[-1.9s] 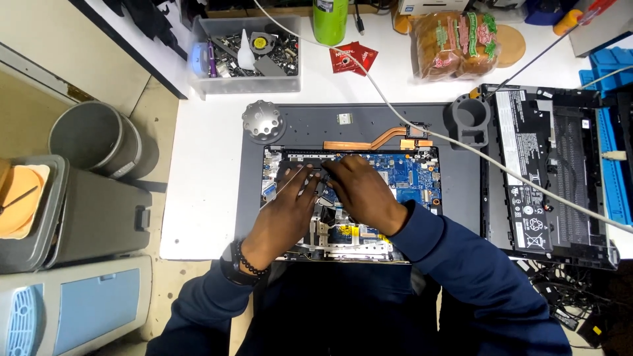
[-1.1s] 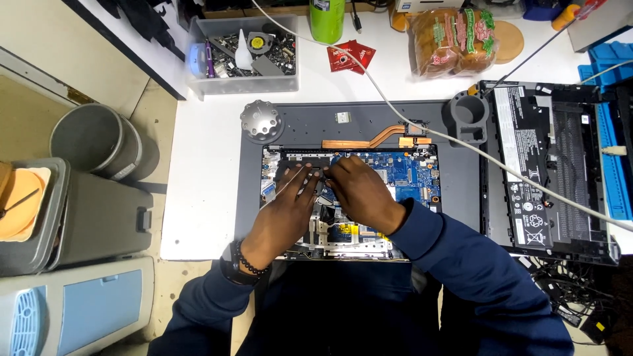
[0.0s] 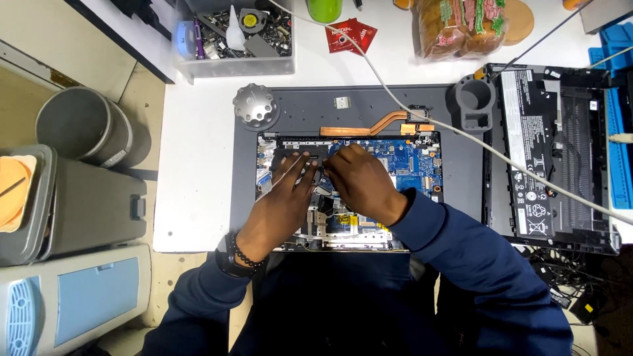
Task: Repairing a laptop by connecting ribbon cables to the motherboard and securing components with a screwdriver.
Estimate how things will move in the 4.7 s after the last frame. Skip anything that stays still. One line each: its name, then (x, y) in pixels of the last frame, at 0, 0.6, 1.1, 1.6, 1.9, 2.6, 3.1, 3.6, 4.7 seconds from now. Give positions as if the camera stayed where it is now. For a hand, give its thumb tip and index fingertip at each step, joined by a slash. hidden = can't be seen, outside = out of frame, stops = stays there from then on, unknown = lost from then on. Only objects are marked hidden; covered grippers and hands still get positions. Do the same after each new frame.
long red-handled screwdriver: (556, 29) (556, 29) (556, 29) (556, 29) (556, 29) (556, 29) (556, 29) (556, 29) (559, 88)
flat gray ribbon cable: (290, 168) (287, 175) (286, 181) (288, 174) (287, 174) (286, 178) (267, 164) (261, 147) (256, 148)
left hand: (314, 190)/(317, 166) (308, 194)/(318, 169) (321, 198)/(322, 168) (325, 202)/(324, 168) (325, 202)/(324, 167) (326, 200)/(331, 180) (300, 203)/(306, 195) (292, 191)/(298, 183) (280, 187)/(292, 173)
right hand: (327, 173)/(329, 169) (337, 169)/(332, 166) (337, 171)/(331, 166) (334, 171)/(331, 167) (333, 174)/(333, 171) (331, 172)/(329, 167) (377, 129)/(371, 126) (574, 36)/outside (460, 119)/(476, 101)

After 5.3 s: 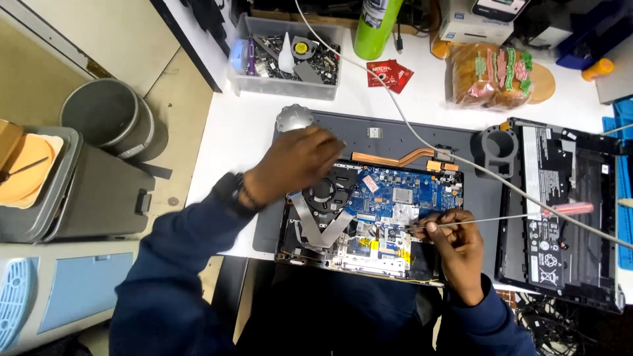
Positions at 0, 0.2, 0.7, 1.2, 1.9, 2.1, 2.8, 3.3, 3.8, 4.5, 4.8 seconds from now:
long red-handled screwdriver: (509, 218) (507, 214) (510, 212) (513, 220) (539, 252) (535, 268) (515, 300) (514, 277) (507, 255) (506, 224) (507, 221)
left hand: (338, 157)/(337, 150) (326, 141)/(330, 139) (334, 137)/(332, 137) (348, 159)/(348, 155) (364, 191)/(371, 183) (366, 204)/(373, 198) (367, 211)/(374, 204) (368, 212)/(370, 205) (367, 210)/(369, 204) (367, 211)/(371, 208) (368, 213)/(373, 209)
right hand: (432, 225)/(444, 219) (430, 223)/(441, 218) (428, 224)/(442, 220) (429, 223)/(443, 219) (405, 224)/(422, 225) (402, 219)/(420, 225) (398, 230)/(415, 242) (401, 227)/(420, 236) (396, 217)/(412, 225) (411, 209)/(422, 209) (411, 211)/(452, 199)

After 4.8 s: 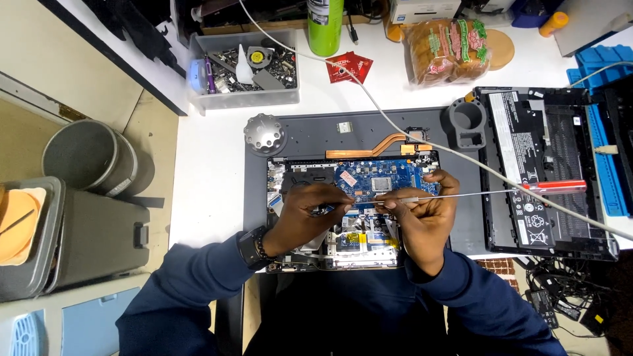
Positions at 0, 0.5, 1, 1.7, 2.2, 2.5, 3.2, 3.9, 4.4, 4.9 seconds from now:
long red-handled screwdriver: (477, 194) (488, 206) (491, 191) (491, 192) (489, 184) (488, 183) (515, 185) (515, 188) (478, 194) (423, 218)
flat gray ribbon cable: (309, 244) (309, 244) (309, 244) (309, 244) (309, 244) (309, 244) (309, 244) (310, 245) (274, 180) (239, 161)
left hand: (348, 208)/(351, 203) (350, 213)/(353, 207) (350, 212)/(354, 205) (347, 206)/(350, 199) (346, 208)/(349, 199) (348, 210)/(349, 199) (336, 200)/(344, 184) (310, 256)/(317, 225) (271, 191)/(262, 164) (279, 193)/(284, 183)
right hand: (390, 199)/(427, 180) (432, 215)/(407, 206) (408, 199)/(432, 179) (444, 193)/(423, 196) (431, 188)/(450, 183) (431, 187)/(449, 184) (461, 185)/(480, 185) (459, 187)/(474, 188) (435, 195)/(451, 195) (364, 219)/(382, 220)

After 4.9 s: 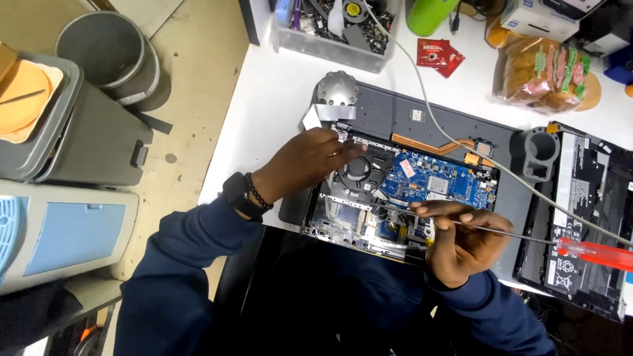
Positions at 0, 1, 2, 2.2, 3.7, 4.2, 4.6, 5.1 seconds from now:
long red-handled screwdriver: (519, 236) (492, 247) (462, 189) (440, 163) (387, 156) (380, 162) (370, 148) (382, 157)
flat gray ribbon cable: (318, 115) (326, 112) (327, 113) (317, 115) (316, 114) (318, 114) (329, 113) (337, 115)
left hand: (337, 161)/(349, 153) (338, 169)/(342, 164) (336, 171)/(343, 164) (333, 171)/(341, 164) (336, 170)/(342, 164) (338, 172)/(345, 166) (348, 180)/(336, 174) (345, 177)/(344, 181)
right hand: (445, 217)/(466, 224) (413, 220)/(423, 222) (389, 179)/(395, 166) (389, 173)/(392, 157) (357, 170)/(362, 165) (349, 174)/(355, 170) (346, 170)/(358, 173) (447, 134)/(419, 116)

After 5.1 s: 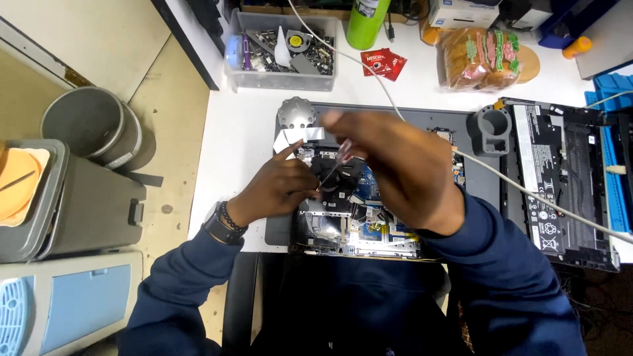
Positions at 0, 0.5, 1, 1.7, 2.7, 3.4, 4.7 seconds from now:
long red-handled screwdriver: (337, 164) (334, 162) (327, 166) (323, 168) (322, 178) (319, 170) hidden
flat gray ribbon cable: (292, 136) (291, 145) (292, 142) (296, 145) (302, 146) hidden (302, 154)
left hand: (317, 190)/(318, 194) (323, 189)/(320, 184) (313, 184)/(325, 181) (310, 178)/(321, 183) (320, 189)/(326, 187) (302, 188)/(312, 190) (316, 193)/(311, 196)
right hand: (373, 134)/(338, 125) (298, 144)/(359, 146) (354, 132)/(334, 129) (334, 149)/(324, 136) (312, 166)/(347, 161) (366, 146)/(303, 147) (310, 198)/(298, 187)

